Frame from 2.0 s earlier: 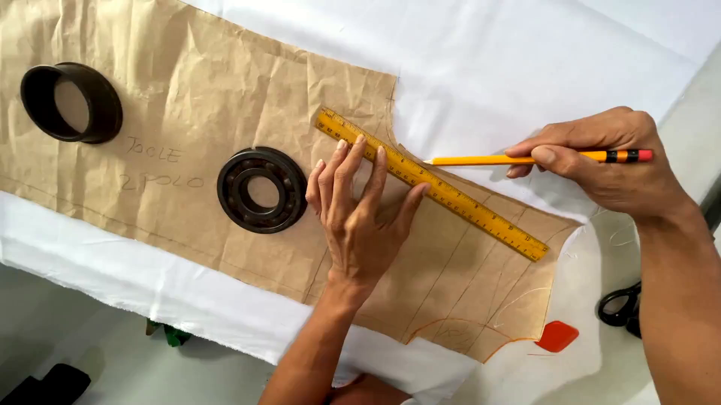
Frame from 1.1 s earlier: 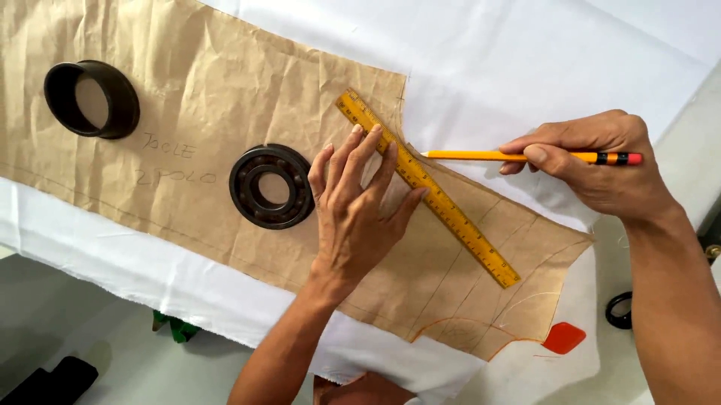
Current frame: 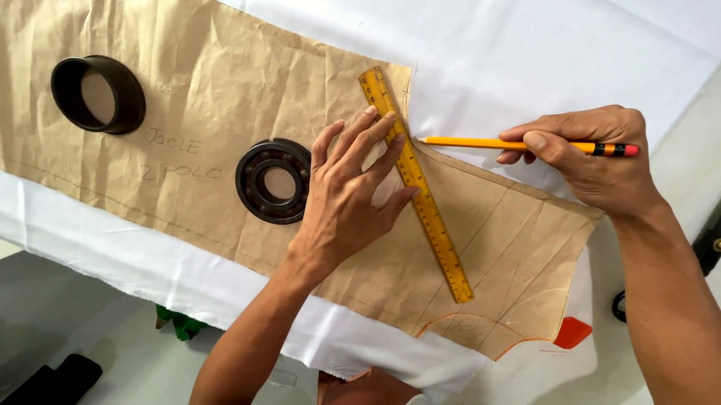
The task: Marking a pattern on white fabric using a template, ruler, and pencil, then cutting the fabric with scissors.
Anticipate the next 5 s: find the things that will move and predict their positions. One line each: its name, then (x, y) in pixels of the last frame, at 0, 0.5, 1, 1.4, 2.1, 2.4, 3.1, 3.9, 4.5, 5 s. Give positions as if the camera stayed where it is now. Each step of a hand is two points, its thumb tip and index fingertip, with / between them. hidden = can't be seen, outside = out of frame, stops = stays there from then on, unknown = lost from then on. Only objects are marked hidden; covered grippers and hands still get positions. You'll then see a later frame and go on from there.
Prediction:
yellow ruler: (417, 185) (412, 185) (408, 186) (403, 185) (395, 184) (391, 182) stops
yellow pencil: (527, 145) (526, 138) (526, 131) (524, 122) (524, 117) stops
left hand: (419, 183)/(402, 142) (414, 183)/(403, 144) (410, 186)/(403, 142) (404, 191)/(397, 126) (391, 189)/(401, 123) (389, 189)/(400, 124) (389, 192)/(397, 124) (396, 201)/(398, 123) stops
right hand: (525, 136)/(509, 138) (522, 126)/(509, 132) (521, 116)/(505, 122) (520, 106)/(505, 114) (520, 98)/(506, 111) (521, 98)/(507, 110) (525, 94)/(511, 107) (522, 97)/(505, 107) stops

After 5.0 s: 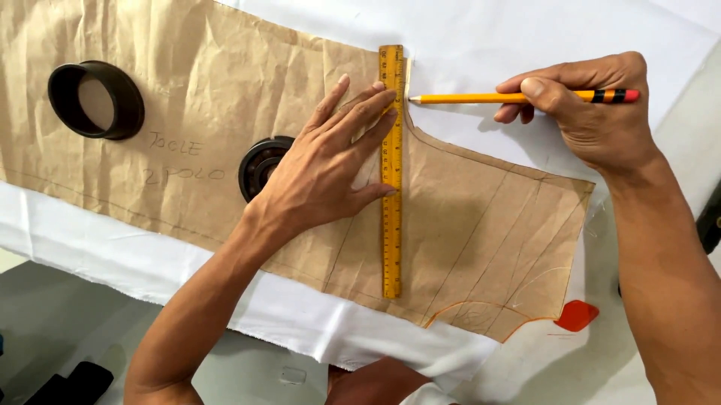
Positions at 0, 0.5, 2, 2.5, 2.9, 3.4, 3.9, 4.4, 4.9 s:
yellow ruler: (392, 171) (386, 166) (382, 167) (377, 166) (374, 165) (373, 164) (367, 169) (375, 165) (387, 193)
yellow pencil: (523, 98) (523, 100) (527, 81) (529, 80) (531, 74) (534, 71) (657, 150) (675, 362) outside
left hand: (394, 192)/(395, 113) (388, 185)/(391, 107) (381, 185)/(392, 111) (370, 179)/(390, 109) (368, 181)/(386, 110) (365, 179)/(388, 108) (356, 171)/(390, 119) (383, 174)/(374, 160) (404, 211)/(380, 181)
right hand: (519, 79)/(505, 89) (520, 81)/(503, 91) (525, 61)/(508, 74) (528, 57)/(512, 70) (533, 51)/(516, 65) (537, 49)/(519, 57) (713, 161)/(666, 156) outside/(669, 350) outside

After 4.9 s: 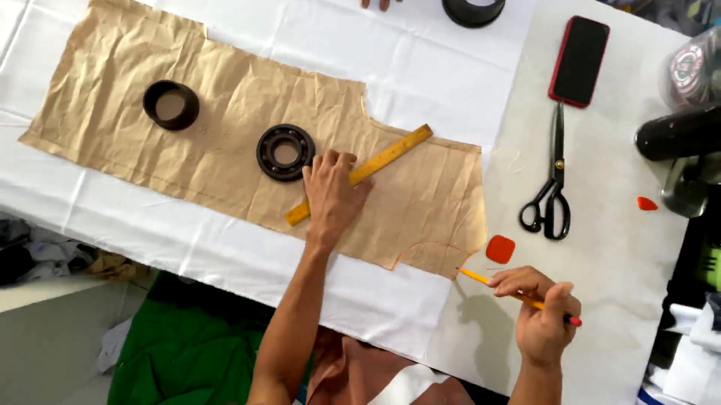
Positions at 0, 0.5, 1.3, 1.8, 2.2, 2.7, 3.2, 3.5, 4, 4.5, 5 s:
yellow ruler: (359, 174) (390, 183) (539, 342) (550, 359) (542, 328) (546, 335) stops
yellow pencil: (519, 296) (522, 347) (485, 394) (504, 400) (538, 371) (572, 342) (538, 303) (534, 298) stops
brown paper pattern template: (261, 135) (261, 135) (261, 135) (261, 135) (259, 139) (228, 137) (200, 131) stops
left hand: (372, 180)/(354, 161) (382, 195)/(376, 192) (340, 273)/(339, 273) (407, 296)/(410, 286) (470, 246)/(457, 232) (283, 176)/(278, 170) (100, 195)/(85, 192) (186, 208)/(179, 208) (193, 252)/(190, 247) (232, 301)/(226, 296) (313, 345)/(313, 338)
right hand: (568, 283)/(502, 298) (549, 320)/(500, 322) (473, 359)/(469, 371) (500, 381)/(511, 387) (536, 351)/(547, 354) (572, 331)/(573, 321) (505, 297)/(503, 277) (520, 300)/(519, 276) (552, 244)/(566, 225) (550, 214)/(559, 198) (532, 220)/(557, 191)

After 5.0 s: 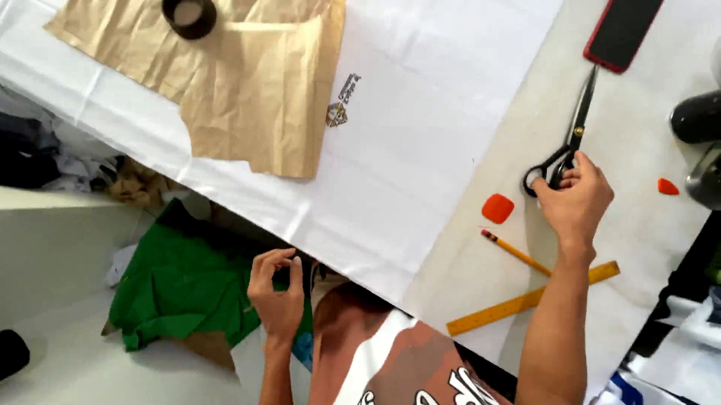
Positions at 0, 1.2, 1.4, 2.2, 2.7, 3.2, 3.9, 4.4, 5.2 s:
black tailor scissors: (572, 139) (515, 290) (522, 299) (503, 282) (499, 281) (498, 278) (486, 271) (483, 267) (476, 261)
white fabric with logo: (372, 79) (372, 79) (372, 79) (372, 79) (372, 79) (372, 79) (372, 79) (372, 79) (353, 182)
left hand: (294, 259)/(295, 253) (386, 256)/(384, 257) (393, 251)/(391, 253) (406, 248)/(391, 255) stops
right hand: (541, 181)/(574, 153) (549, 340)/(535, 295) (560, 345)/(541, 304) (543, 323)/(523, 288) (537, 323)/(522, 287) (538, 320)/(519, 284) (525, 312)/(506, 276) (523, 307)/(504, 271) (517, 301)/(500, 265)

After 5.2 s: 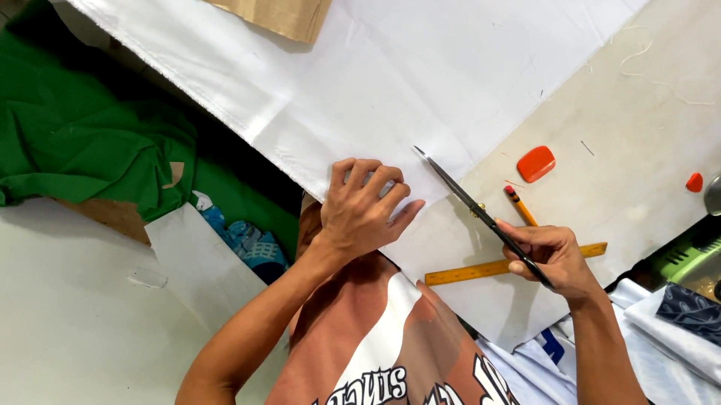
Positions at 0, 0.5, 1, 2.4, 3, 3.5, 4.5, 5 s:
black tailor scissors: (484, 217) (480, 212) (476, 209) (471, 207) (472, 215) (504, 252) (338, 225) (332, 217)
white fabric with logo: (366, 70) (367, 67) (365, 68) (365, 70) (369, 66) (407, 31) outside outside
left hand: (422, 193)/(399, 198) (422, 193)/(398, 197) (421, 192)/(396, 196) (413, 197)/(401, 197) (426, 214)/(402, 195) (351, 152)/(339, 155) (384, 124)/(392, 121) (383, 123)/(390, 120)
right hand: (510, 267)/(503, 223) (505, 262)/(494, 217) (501, 260)/(491, 216) (493, 257)/(485, 217) (497, 265)/(490, 226) (510, 311)/(514, 261) (291, 271)/(331, 242) (285, 258)/(326, 236)

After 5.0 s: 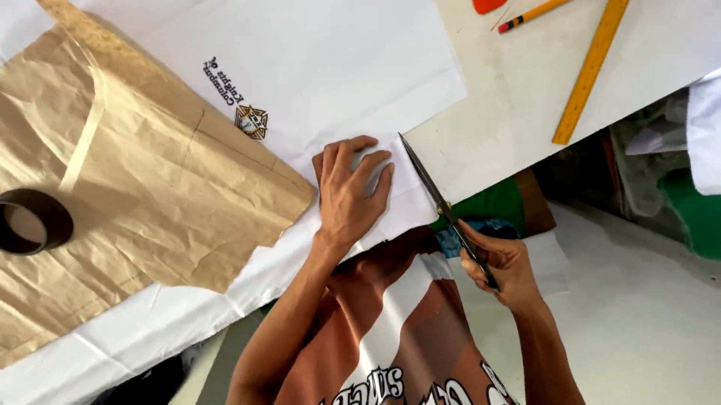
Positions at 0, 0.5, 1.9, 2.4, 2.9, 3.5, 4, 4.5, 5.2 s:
black tailor scissors: (448, 214) (440, 216) (427, 216) (419, 213) (410, 209) (402, 206) (397, 201) (391, 192) (386, 186)
white fabric with logo: (276, 70) (279, 69) (276, 65) (278, 62) (280, 60) (281, 62) (283, 61) (281, 55) (283, 53)
left hand: (387, 163)/(387, 157) (387, 164)/(387, 158) (386, 163)/(385, 160) (386, 165)/(386, 162) (385, 166)/(386, 162) (382, 167)/(386, 162) (370, 165)/(377, 160) (363, 165)/(373, 162) (372, 170)/(373, 161)
right hand: (462, 266)/(462, 226) (447, 271)/(451, 230) (427, 268)/(436, 229) (414, 265)/(425, 226) (401, 264)/(413, 227) (389, 261)/(404, 226) (382, 257)/(400, 224) (373, 248)/(393, 217) (363, 238)/(385, 211)

